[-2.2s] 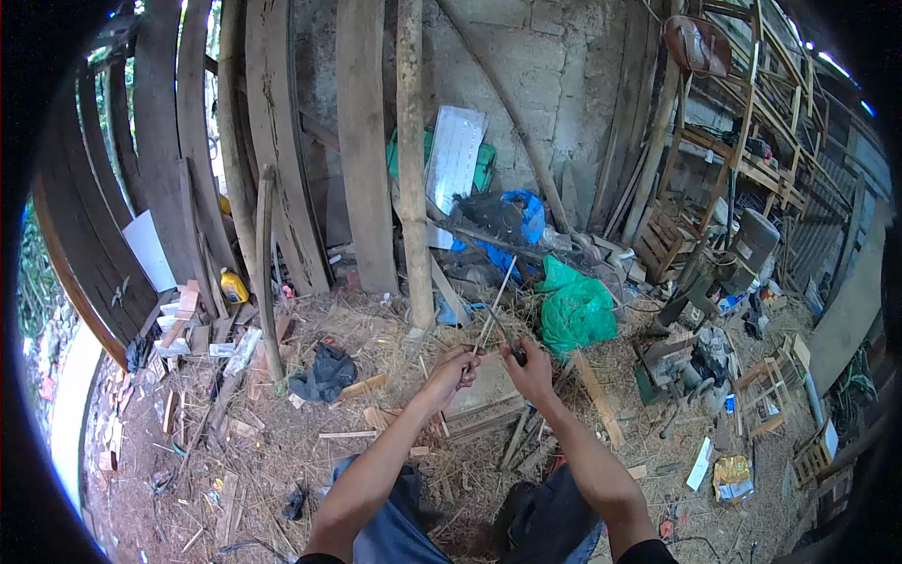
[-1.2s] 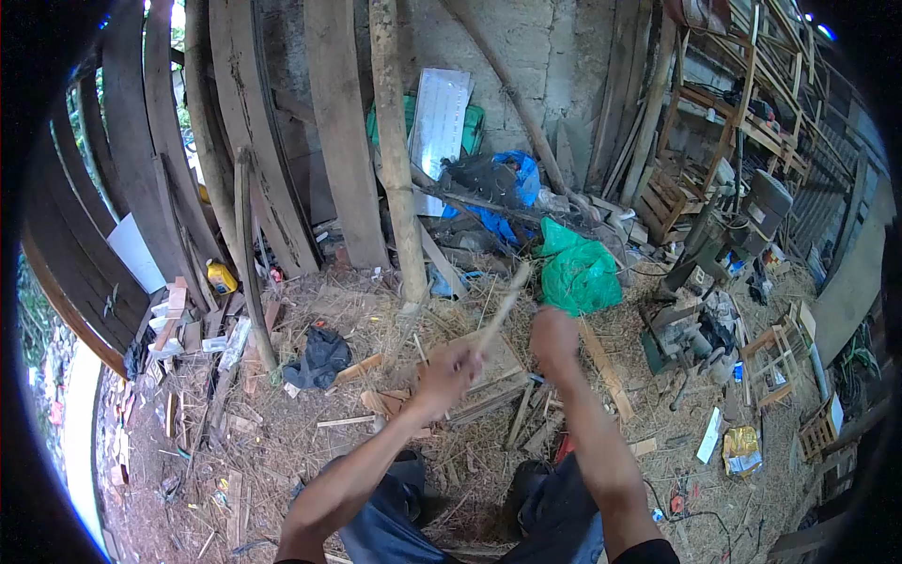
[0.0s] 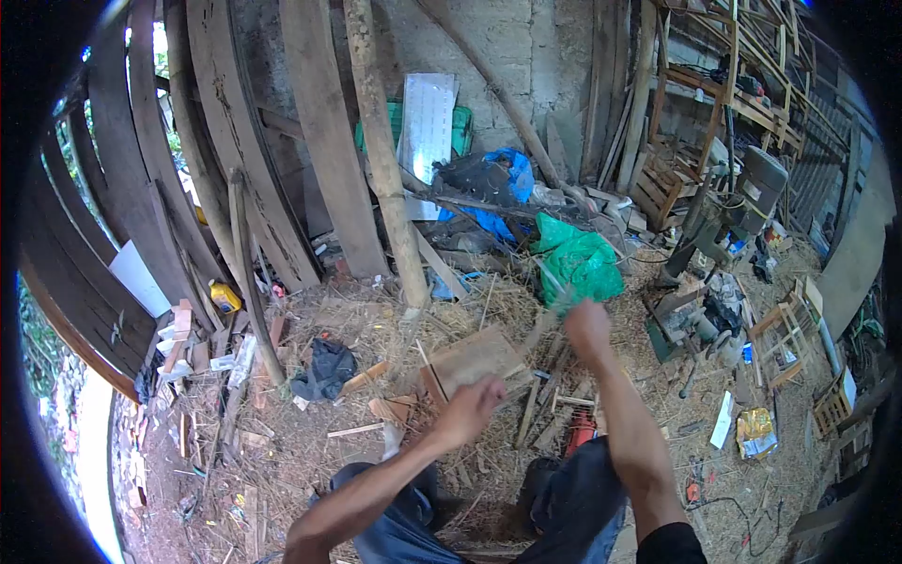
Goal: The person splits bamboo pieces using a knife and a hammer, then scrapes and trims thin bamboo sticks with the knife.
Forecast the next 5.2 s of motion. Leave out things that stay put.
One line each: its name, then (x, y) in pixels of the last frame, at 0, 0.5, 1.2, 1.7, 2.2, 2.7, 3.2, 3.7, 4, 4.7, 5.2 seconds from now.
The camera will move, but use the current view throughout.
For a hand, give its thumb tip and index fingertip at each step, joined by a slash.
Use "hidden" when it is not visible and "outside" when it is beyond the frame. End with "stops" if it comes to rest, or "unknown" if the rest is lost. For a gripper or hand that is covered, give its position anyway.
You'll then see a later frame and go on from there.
knife with dark handle: (564, 299) (490, 344) (548, 271) (539, 275) (508, 303) (533, 303) (492, 352) (475, 376) (523, 331) (565, 332) (474, 403)
thin bamboo stick: (527, 347) (510, 309) (520, 320) (491, 342) (428, 347) (494, 378) (504, 315) (494, 346) (488, 384) (464, 384) (500, 359)
left hand: (498, 385)/(499, 390) (490, 353)/(492, 365) (496, 370)/(506, 373) (496, 374)/(499, 366) (420, 336)/(421, 343) (469, 376)/(457, 355) (485, 370)/(494, 375) (484, 403)/(490, 384) (477, 418)/(484, 400) (448, 435)/(466, 427) (485, 425)/(492, 422)
right hand: (573, 316)/(575, 318) (515, 341)/(518, 346) (522, 302)/(521, 317) (503, 329)/(506, 328) (499, 349)/(502, 357) (542, 365)/(543, 361) (526, 350)/(529, 346) (509, 381)/(514, 379) (547, 336)/(552, 341) (580, 331)/(589, 336) (511, 393)/(516, 394)

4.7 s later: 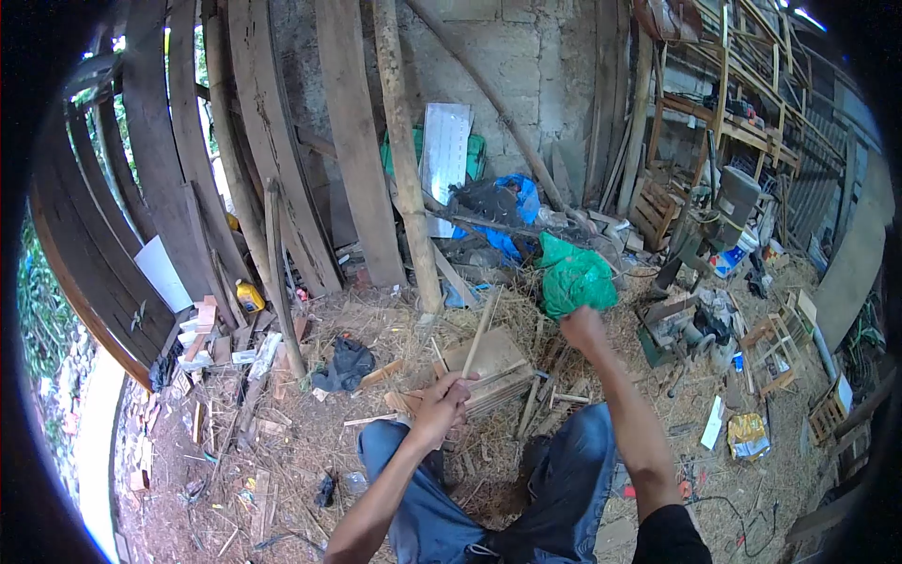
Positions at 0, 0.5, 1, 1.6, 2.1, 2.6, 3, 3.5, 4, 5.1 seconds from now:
knife with dark handle: (555, 319) (483, 363) (497, 348) (525, 319) (552, 298) (595, 266) (572, 251) (536, 311) (547, 266) (519, 305)
thin bamboo stick: (476, 343) (502, 324) (516, 324) (461, 311) (449, 324) (502, 333) (519, 321) (512, 319) (493, 324) (469, 286)
left hand: (463, 381)/(477, 377) (491, 372)/(497, 374) (504, 366)/(507, 368) (468, 336)/(478, 333) (416, 320)/(423, 322) (367, 305)/(374, 303) (503, 355)/(504, 351) (498, 356)/(500, 356) (488, 339)/(500, 342) (457, 261)/(451, 250)
right hand: (567, 318)/(575, 323) (511, 356)/(515, 358) (525, 345)/(528, 346) (507, 347)/(514, 356) (529, 329)/(529, 339) (573, 287)/(574, 300) (552, 275)/(556, 295) (535, 312)/(543, 315) (524, 286)/(524, 298) (505, 328)/(503, 342)

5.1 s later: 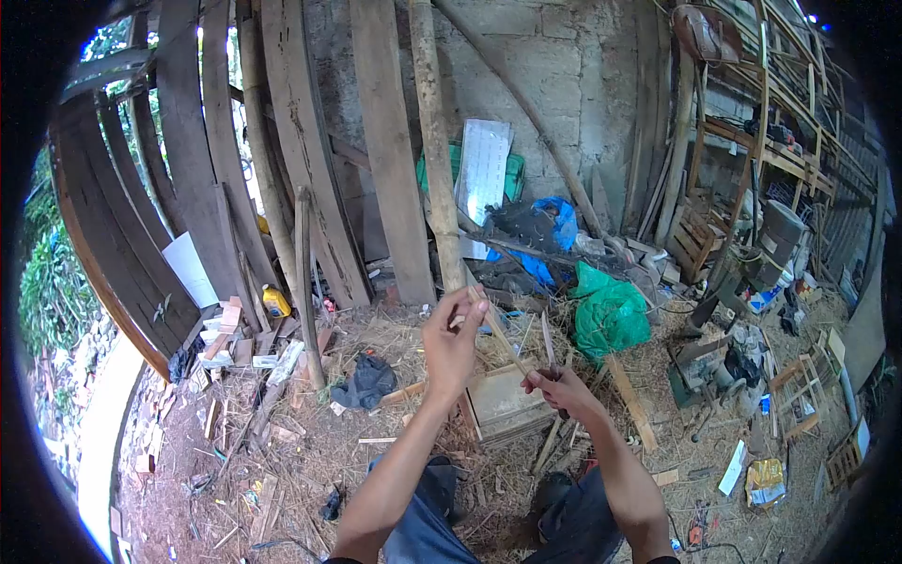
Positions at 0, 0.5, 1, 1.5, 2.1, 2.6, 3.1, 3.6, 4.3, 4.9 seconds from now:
knife with dark handle: (548, 350) (568, 321) (540, 319) (519, 329) (506, 335) (507, 337) (510, 332) (520, 322) (506, 339) (502, 340)
thin bamboo stick: (496, 329) (514, 350) (513, 380) (498, 351) (502, 352) (505, 350) (506, 347) (509, 342) (504, 352) (501, 354)
left hand: (483, 305)/(478, 292) (494, 341)/(497, 344) (508, 358)/(511, 351) (497, 343)/(495, 341) (502, 355)/(502, 350) (500, 355)/(499, 351) (502, 356)/(501, 350) (504, 351)/(499, 341) (497, 358)/(498, 354) (494, 361)/(496, 355)
right hand: (531, 373)/(527, 387) (539, 357)/(534, 340) (519, 344)/(522, 342) (519, 345)/(519, 344) (512, 355)/(509, 352) (517, 359)/(514, 348) (517, 353)/(512, 345) (510, 349)/(512, 344) (514, 362)/(511, 351) (512, 363)/(510, 348)

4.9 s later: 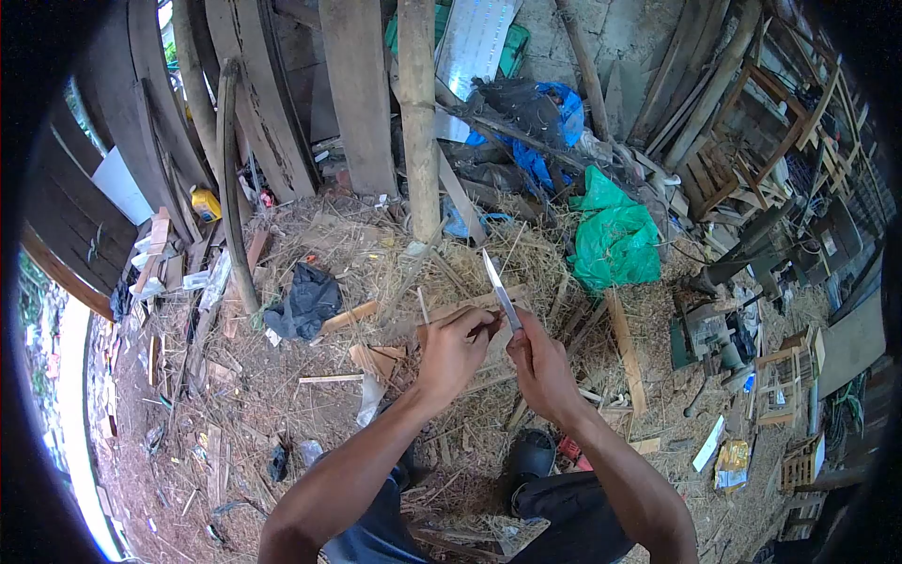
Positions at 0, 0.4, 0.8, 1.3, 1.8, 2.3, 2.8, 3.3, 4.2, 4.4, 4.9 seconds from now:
knife with dark handle: (503, 298) (505, 302) (492, 337) (496, 338) (499, 339) (503, 340) hidden hidden hidden (501, 328) (496, 311)
thin bamboo stick: (498, 319) (502, 324) (490, 344) hidden hidden hidden (500, 358) (482, 344) (426, 319) (438, 331) (430, 333)
left hand: (485, 330)/(489, 320) (489, 330)/(491, 320) (616, 233)/(608, 185) (591, 280)/(597, 221) (571, 289)/(570, 242) (527, 285)/(523, 254) (511, 359)/(512, 339) (488, 341)/(480, 335) (386, 278)/(389, 281) (411, 290)/(411, 291) (403, 290)/(406, 283)
right hand: (517, 342)/(516, 313) (512, 346)/(523, 340) (493, 367)/(505, 355) (510, 363)/(516, 356) (509, 362)/(514, 345) (503, 372)/(508, 361) (496, 379)/(504, 363) (482, 371)/(482, 351) (523, 362)/(531, 362) (486, 352)/(493, 344) (481, 337)/(489, 334)

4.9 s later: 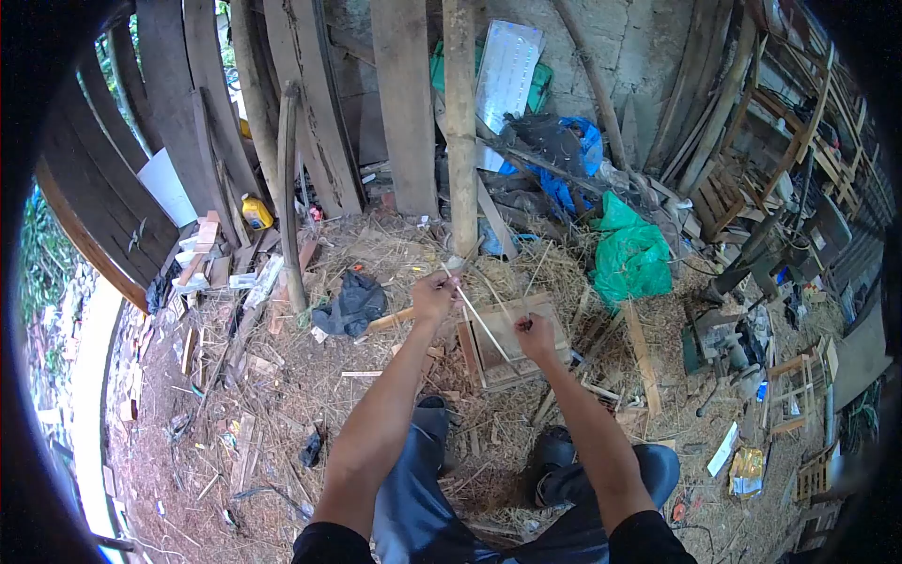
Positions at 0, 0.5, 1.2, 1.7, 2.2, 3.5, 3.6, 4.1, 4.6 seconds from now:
knife with dark handle: (530, 295) (526, 282) (589, 280) (648, 256) (553, 304) (622, 293) (629, 291) (574, 307) (555, 315)
thin bamboo stick: (476, 314) (482, 303) (556, 299) (585, 305) (570, 303) (611, 322) (599, 345) (595, 305) (594, 294)
split-off bamboo strip: (499, 302) (521, 342) (539, 364) stops
left hand: (456, 278)/(458, 274) (461, 268)/(459, 263) (561, 289)/(561, 284) (577, 312)/(579, 299) (568, 320)/(574, 324) (585, 369)/(585, 339) (578, 382)/(579, 352) (565, 356)/(567, 331) (572, 348)/(576, 330)
right hand: (516, 325)/(522, 323) (521, 306)/(524, 307) (566, 307)/(562, 303) (618, 275)/(607, 271) (583, 310)/(585, 305) (633, 302)/(633, 303) (646, 302)/(649, 306) (585, 308)/(590, 307) (592, 311)/(589, 311)

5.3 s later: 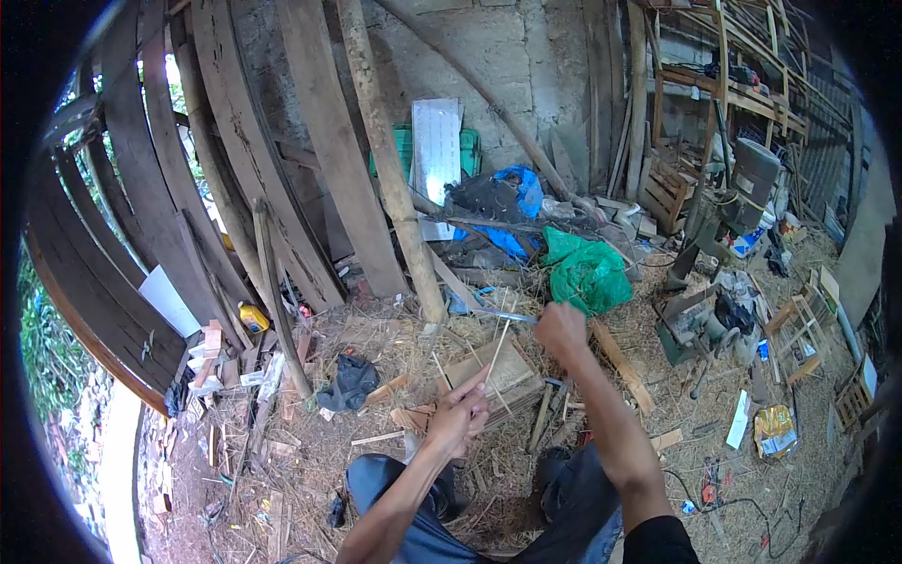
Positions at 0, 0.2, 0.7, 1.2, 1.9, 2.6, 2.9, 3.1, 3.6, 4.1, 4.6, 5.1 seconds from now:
knife with dark handle: (517, 317) (523, 317) (467, 351) (527, 321) (500, 374) (572, 327) (562, 322) (538, 335) (565, 323) (459, 460) (523, 359) (575, 334)
thin bamboo stick: (495, 358) (495, 358) (469, 319) (474, 362) (465, 402) (497, 425) (495, 424) (481, 442) (468, 487) (466, 443) (479, 438) (477, 439)
left hand: (483, 389)/(487, 367) (481, 388)/(485, 369) (454, 368)/(461, 351) (457, 397)/(469, 378) (455, 436)/(462, 413) (471, 464)/(478, 439) (467, 475)/(474, 448) (465, 480)/(473, 454) (464, 491)/(480, 469) (453, 473)/(463, 443) (460, 475)/(474, 456) (463, 473)/(474, 454)
right hand: (542, 320)/(548, 321) (552, 317)/(558, 318) (487, 344)/(492, 344) (540, 328)/(552, 328) (529, 376)/(535, 373) (580, 343)/(594, 348) (521, 359)/(517, 370) (495, 388)/(500, 398) (509, 373)/(505, 383) (494, 448)/(495, 445) (554, 372)/(556, 367) (579, 345)/(593, 349)

